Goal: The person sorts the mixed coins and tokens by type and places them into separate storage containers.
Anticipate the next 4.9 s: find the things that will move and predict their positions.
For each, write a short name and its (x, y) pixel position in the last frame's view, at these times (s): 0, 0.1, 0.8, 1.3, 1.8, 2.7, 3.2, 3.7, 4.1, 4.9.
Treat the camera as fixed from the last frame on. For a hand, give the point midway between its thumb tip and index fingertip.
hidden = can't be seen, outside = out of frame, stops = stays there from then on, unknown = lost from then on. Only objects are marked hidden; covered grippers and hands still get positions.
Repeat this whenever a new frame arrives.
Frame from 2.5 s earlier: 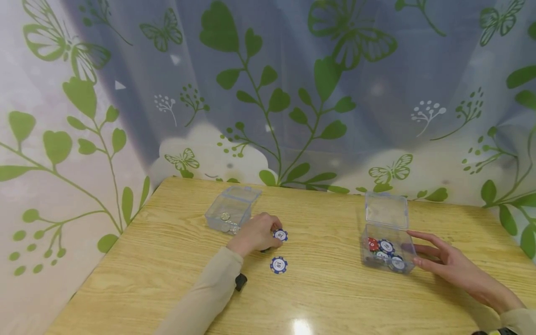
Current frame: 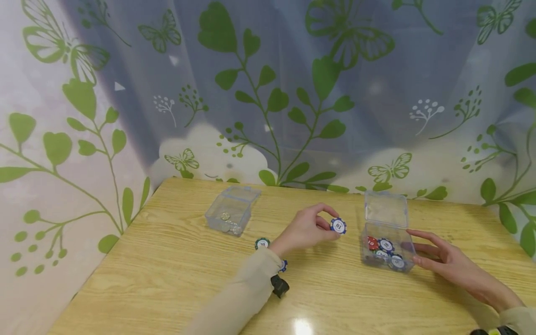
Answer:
blue and white poker chip: (338, 226) (344, 227) (377, 232) (383, 235) (393, 246) stops
left hand: (335, 225) (341, 226) (373, 231) (378, 233) (375, 233) (325, 243) (290, 244) (282, 252) (280, 258) (279, 261)

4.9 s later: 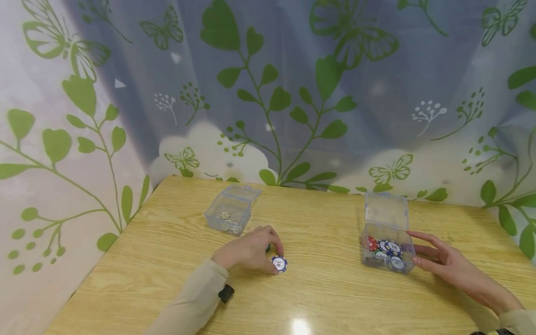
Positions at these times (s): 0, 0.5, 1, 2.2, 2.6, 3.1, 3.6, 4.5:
purple-blue and white poker chip: (280, 263) (284, 260) (288, 257) (306, 250) (320, 247) (345, 243) (354, 247) (372, 238)
left hand: (279, 261) (284, 257) (287, 254) (303, 243) (316, 241) (339, 237) (348, 239) (366, 232)

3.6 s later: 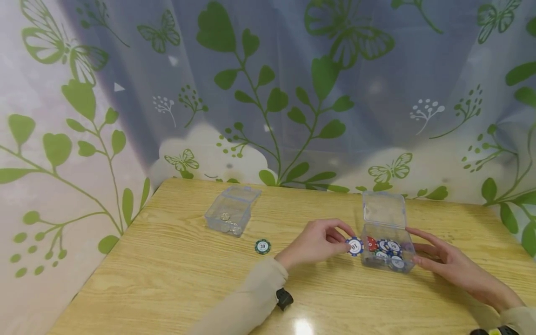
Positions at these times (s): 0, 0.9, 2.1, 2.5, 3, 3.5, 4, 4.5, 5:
purple-blue and white poker chip: (354, 247) (372, 237) (371, 248) stops
left hand: (348, 239) (365, 231) (342, 231) (305, 232) (273, 236) (265, 244) (266, 246) (269, 246) (274, 245)

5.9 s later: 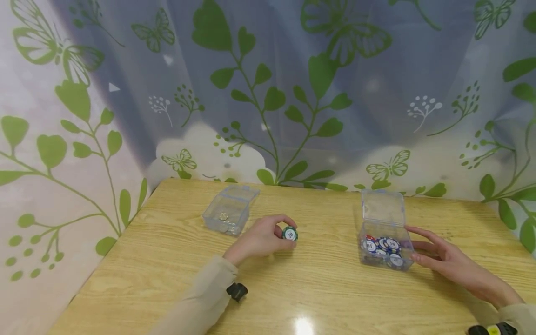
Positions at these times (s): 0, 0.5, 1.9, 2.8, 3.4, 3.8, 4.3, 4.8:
green and white poker chip: (290, 234) (311, 235) (359, 239) (380, 237) (382, 242) stops
left hand: (295, 233) (315, 234) (362, 238) (382, 237) (376, 238) (366, 233) (329, 233) (292, 227)

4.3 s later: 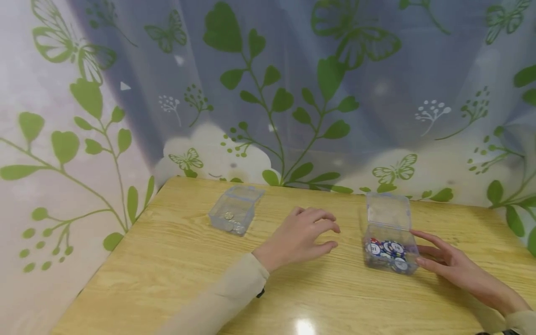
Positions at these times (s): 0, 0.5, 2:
left hand: (334, 234) (298, 228) unknown

